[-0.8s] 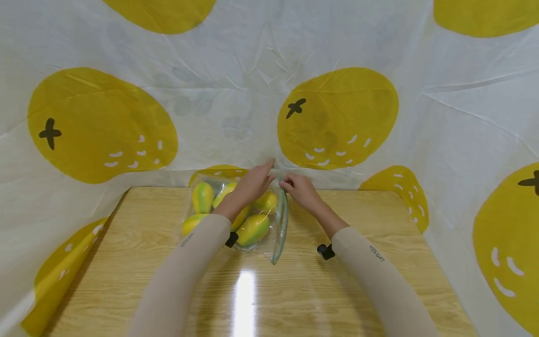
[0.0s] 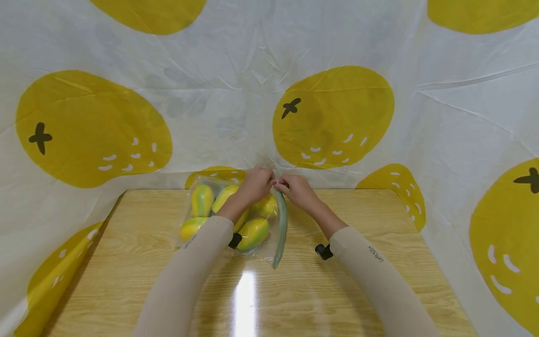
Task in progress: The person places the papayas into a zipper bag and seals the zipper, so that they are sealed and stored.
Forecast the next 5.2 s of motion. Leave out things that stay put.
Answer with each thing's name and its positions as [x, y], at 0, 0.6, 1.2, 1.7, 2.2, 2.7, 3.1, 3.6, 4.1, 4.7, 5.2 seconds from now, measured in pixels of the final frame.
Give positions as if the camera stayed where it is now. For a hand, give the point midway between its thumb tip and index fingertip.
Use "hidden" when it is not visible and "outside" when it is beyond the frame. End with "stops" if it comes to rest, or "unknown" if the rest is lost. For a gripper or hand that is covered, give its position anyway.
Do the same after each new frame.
clear zipper bag of papayas: [234, 220] [235, 220] [238, 218] [240, 218] [240, 220] [241, 222] [242, 228] [242, 231] [241, 231] [240, 231] [247, 229]
left hand: [279, 182] [275, 180] [271, 171] [270, 169] [269, 167] [272, 170] [279, 183] [278, 188] [235, 197] [211, 223] [221, 220]
right hand: [282, 189] [285, 197] [292, 212] [298, 227] [305, 247] [308, 255] [304, 238] [295, 213] [280, 222] [279, 224] [287, 222]

